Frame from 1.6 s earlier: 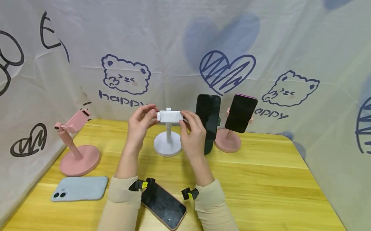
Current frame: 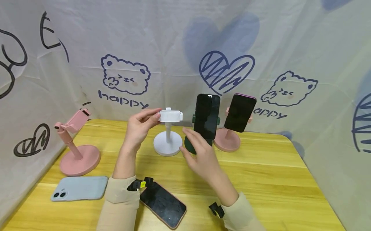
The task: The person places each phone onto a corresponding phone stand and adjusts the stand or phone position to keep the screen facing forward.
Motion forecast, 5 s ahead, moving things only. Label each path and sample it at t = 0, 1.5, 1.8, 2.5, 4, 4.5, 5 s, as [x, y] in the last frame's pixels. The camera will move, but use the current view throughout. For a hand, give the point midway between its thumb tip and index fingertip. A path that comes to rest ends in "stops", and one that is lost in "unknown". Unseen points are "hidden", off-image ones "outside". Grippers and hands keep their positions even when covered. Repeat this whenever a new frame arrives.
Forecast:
phone in a light pink case: [163, 205] [160, 204] [160, 203] [171, 192] [201, 141] [208, 136] [212, 132]
white phone stand: [168, 132] [168, 133] [169, 133] [169, 133] [176, 126] stops
left hand: [160, 113] [161, 113] [161, 113] [161, 113] [159, 107] [186, 117] [197, 129]
right hand: [180, 138] [159, 203] [162, 201] [173, 190] [203, 141] [209, 137] [212, 134]

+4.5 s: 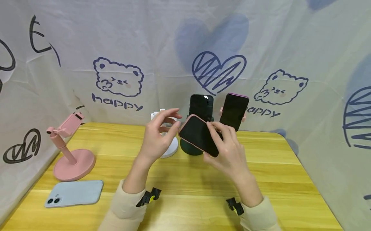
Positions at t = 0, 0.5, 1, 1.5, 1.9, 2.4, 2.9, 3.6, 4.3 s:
phone in a light pink case: [201, 135] [204, 131] [198, 132] [194, 152] [195, 158] [198, 144] [202, 133] [201, 149] [196, 151]
left hand: [179, 118] [191, 129] [184, 128] [187, 143] [189, 148] [193, 139] [191, 141] [189, 150] [186, 148]
right hand: [203, 137] [206, 134] [204, 133] [201, 139] [200, 148] [210, 138] [219, 130] [208, 145] [202, 151]

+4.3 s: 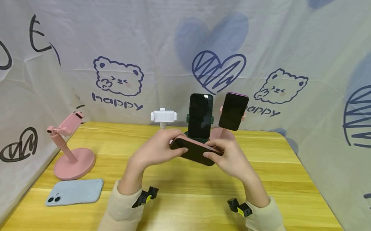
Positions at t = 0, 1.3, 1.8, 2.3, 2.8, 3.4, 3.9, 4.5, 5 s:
phone in a light pink case: [196, 150] [197, 136] [198, 140] [194, 125] [186, 94] [171, 87] [170, 93] stops
left hand: [186, 147] [193, 135] [192, 137] [179, 123] [158, 110] [157, 115] stops
right hand: [201, 150] [203, 137] [202, 136] [198, 121] [191, 93] [176, 84] [174, 90] [172, 95] [174, 97]

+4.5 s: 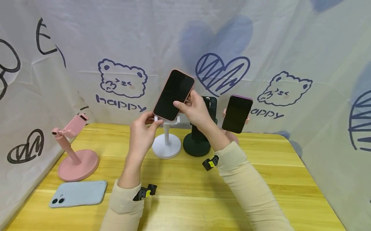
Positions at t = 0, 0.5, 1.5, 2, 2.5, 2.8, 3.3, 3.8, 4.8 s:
phone in a light pink case: [174, 96] [175, 96] [173, 97] [169, 98] [167, 101] [166, 101] [165, 100] [165, 100] [165, 105]
right hand: [176, 97] [177, 99] [176, 100] [173, 101] [170, 103] [169, 102] [172, 81] [170, 83] [169, 88]

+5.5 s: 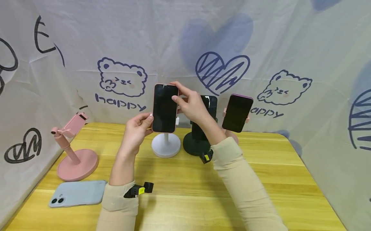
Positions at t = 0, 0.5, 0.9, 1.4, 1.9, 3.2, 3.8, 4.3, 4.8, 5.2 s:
phone in a light pink case: [165, 108] [165, 114] stops
white phone stand: [166, 137] [165, 142] [165, 141] [165, 141] [166, 143] [169, 143] [173, 139] [177, 140] [173, 144] [173, 144]
left hand: [154, 116] [154, 115] [154, 116] [154, 115] [154, 115] [155, 115] [155, 114] [137, 110] [70, 112] [43, 132]
right hand: [170, 91] [170, 96] [170, 97] [170, 97] [170, 99] [177, 113] [176, 117] stops

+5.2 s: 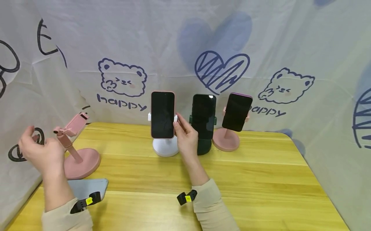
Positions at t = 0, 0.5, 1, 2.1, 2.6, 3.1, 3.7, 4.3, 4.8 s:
pink phone stand: [73, 151] [75, 147] [83, 149] [129, 144] stops
left hand: [46, 131] [68, 135] [76, 132] [124, 129] [126, 129] [127, 130] [126, 129] stops
right hand: [175, 118] [175, 118] [175, 118] [175, 118] [176, 117] [155, 120] [134, 129] stops

